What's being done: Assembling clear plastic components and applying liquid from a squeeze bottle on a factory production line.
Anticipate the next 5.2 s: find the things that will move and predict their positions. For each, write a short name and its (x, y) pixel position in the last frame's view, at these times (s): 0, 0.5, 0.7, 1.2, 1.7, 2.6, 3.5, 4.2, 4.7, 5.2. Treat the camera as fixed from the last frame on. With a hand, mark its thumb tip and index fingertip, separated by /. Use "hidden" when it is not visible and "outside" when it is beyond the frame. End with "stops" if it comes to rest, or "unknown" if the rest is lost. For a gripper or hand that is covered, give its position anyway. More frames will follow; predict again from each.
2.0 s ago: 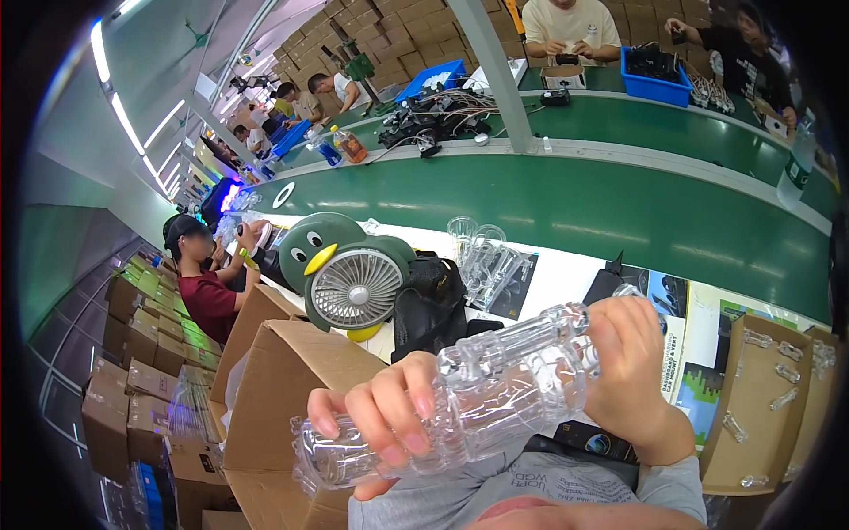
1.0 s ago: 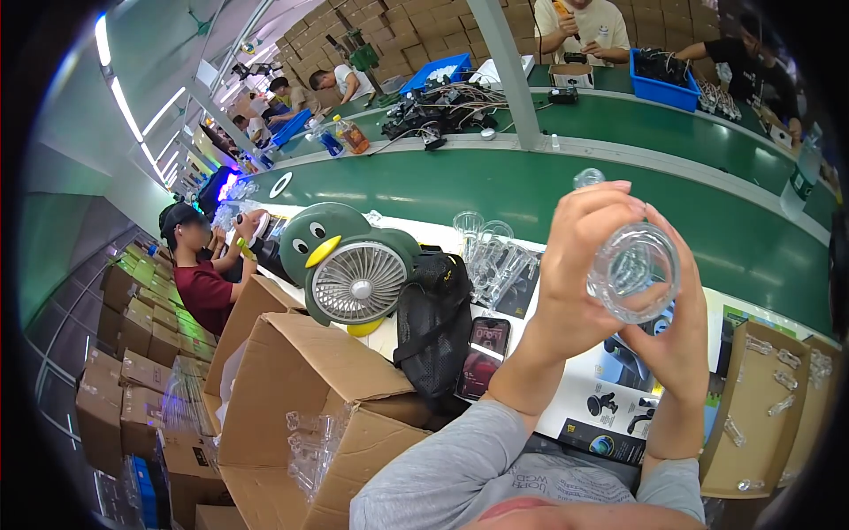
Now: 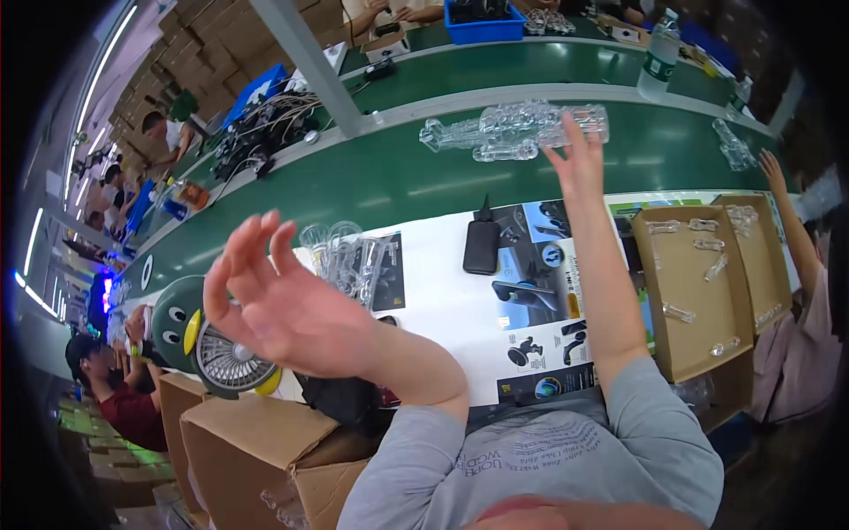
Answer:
assembled clear plastic rocket: (515, 131) (522, 157) (522, 159) (507, 156) (493, 163) stops
black squeeze bottle: (482, 244) (482, 244) (482, 244) (482, 244) (482, 244) (482, 244) (492, 202) (652, 188) stops
clear flared plastic base: (367, 268) (367, 268) (367, 268) (367, 268) (372, 273) (377, 191) (379, 163) (468, 172) (476, 177) (476, 182)
left hand: (238, 313)/(218, 253) (253, 313)/(236, 259) (258, 312)/(245, 251) (222, 420)/(211, 401) (222, 424)/(223, 415) (432, 199)/(384, 146) (426, 190)/(380, 133) (485, 191)/(463, 147) (491, 194)/(465, 149) (494, 202)/(469, 161)
right hand: (566, 122)/(574, 113) (568, 143)/(581, 148) (566, 147)/(585, 149) (551, 147)/(563, 121) (386, 258)/(393, 250) (516, 209)/(486, 192) (503, 217)/(486, 181) (650, 185)/(638, 135) (643, 190)/(632, 139) (645, 196)/(641, 142)

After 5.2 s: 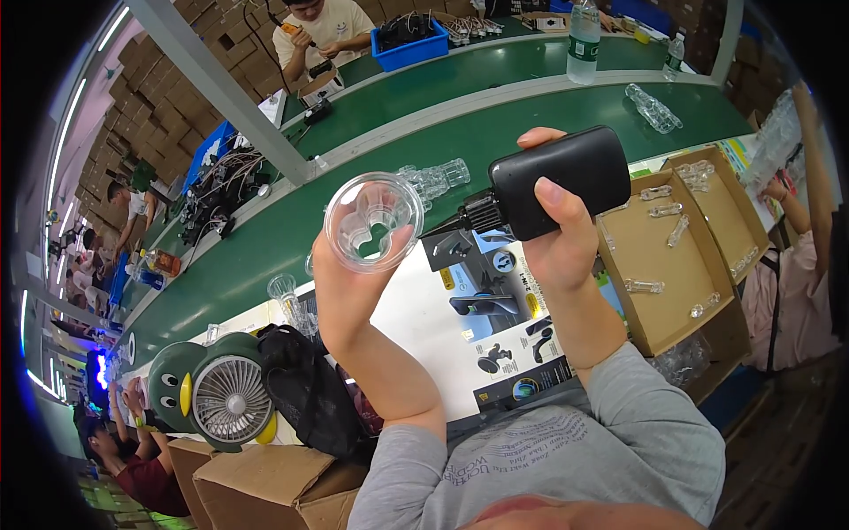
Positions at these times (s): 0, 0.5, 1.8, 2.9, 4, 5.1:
black squeeze bottle: (553, 183) (561, 184) (570, 174) (568, 175) (560, 179) (556, 187)
clear flared plastic base: (374, 221) (392, 219) (424, 205) (420, 234) (424, 280) (445, 315)
left hand: (412, 229)/(382, 197) (411, 232)/(378, 199) (395, 235)/(341, 189) (357, 251)/(357, 200) (362, 270)/(359, 236) (388, 303)/(398, 273)
right hand: (544, 189)/(536, 135) (549, 189)/(547, 135) (559, 174)/(548, 127) (557, 176)/(550, 127) (544, 190)/(536, 134) (538, 203)/(527, 145)

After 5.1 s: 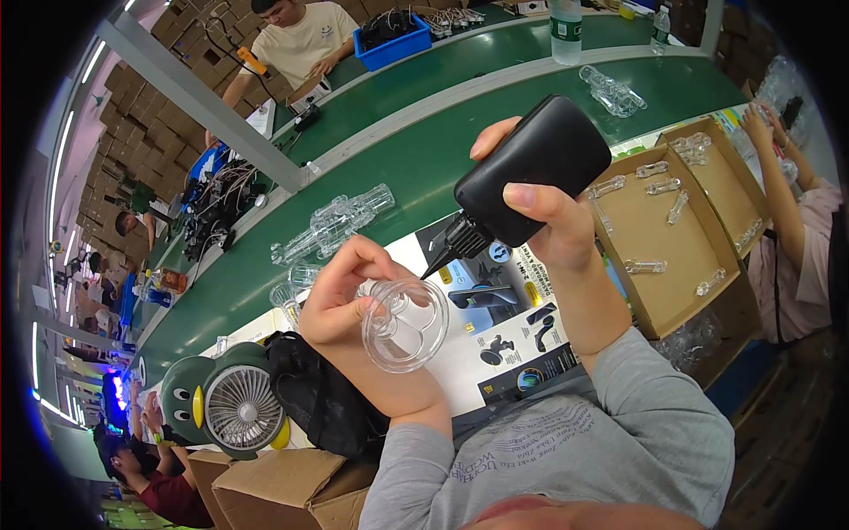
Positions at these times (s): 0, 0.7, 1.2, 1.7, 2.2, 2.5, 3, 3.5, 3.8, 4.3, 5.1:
black squeeze bottle: (529, 174) (525, 178) (523, 183) (516, 187) (462, 200) (463, 241) stops
clear flared plastic base: (398, 319) (415, 320) (422, 316) (427, 313) (348, 239) (413, 213) (483, 180) (506, 167) stops
clear flared plastic base: (288, 306) (288, 306) (288, 306) (288, 306) (288, 306) (288, 306) (288, 306) (288, 306) (307, 324) (332, 284) (395, 304)
left hand: (373, 305)/(384, 274) (396, 311)/(400, 271) (415, 311)/(415, 272) (418, 297)/(420, 268) (325, 219)/(324, 215) (402, 187)/(388, 187) (463, 174)/(440, 177) (284, 279)/(271, 283) (290, 278)/(286, 287) (307, 279)/(307, 285) (416, 187)/(410, 174)
right hand: (511, 192)/(498, 133) (511, 202)/(488, 139) (509, 211)/(486, 149) (504, 215)/(481, 152) (457, 205)/(442, 182) (478, 229)/(449, 223) (464, 218)/(457, 198) (485, 191)/(484, 180) (482, 193)/(483, 181) stops

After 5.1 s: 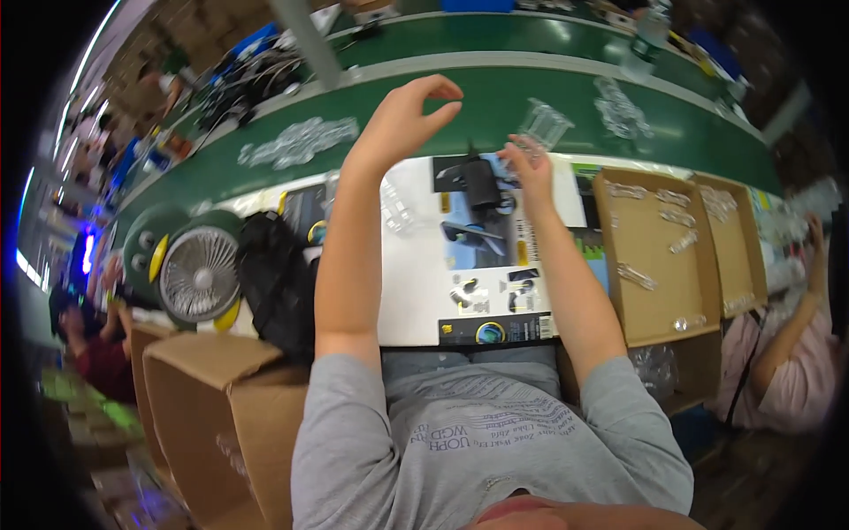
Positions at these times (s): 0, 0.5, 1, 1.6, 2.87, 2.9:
clear flared plastic base: (537, 132) (585, 122) (631, 108) (522, 63) (435, 171) (435, 172)
clear plastic rocket body: (620, 110) (620, 110) (601, 99) outside (301, 131) (301, 131)
left hand: (456, 110)/(455, 98) (413, 92)/(420, 88) (396, 91)/(403, 88) (383, 76)/(403, 69) (215, 157)/(235, 106) (216, 157)/(235, 106)
right hand: (509, 147)/(510, 137) (558, 116)/(565, 115) (617, 95)/(616, 101) (505, 73)/(507, 53) (455, 213)/(436, 140) (455, 214)/(436, 141)

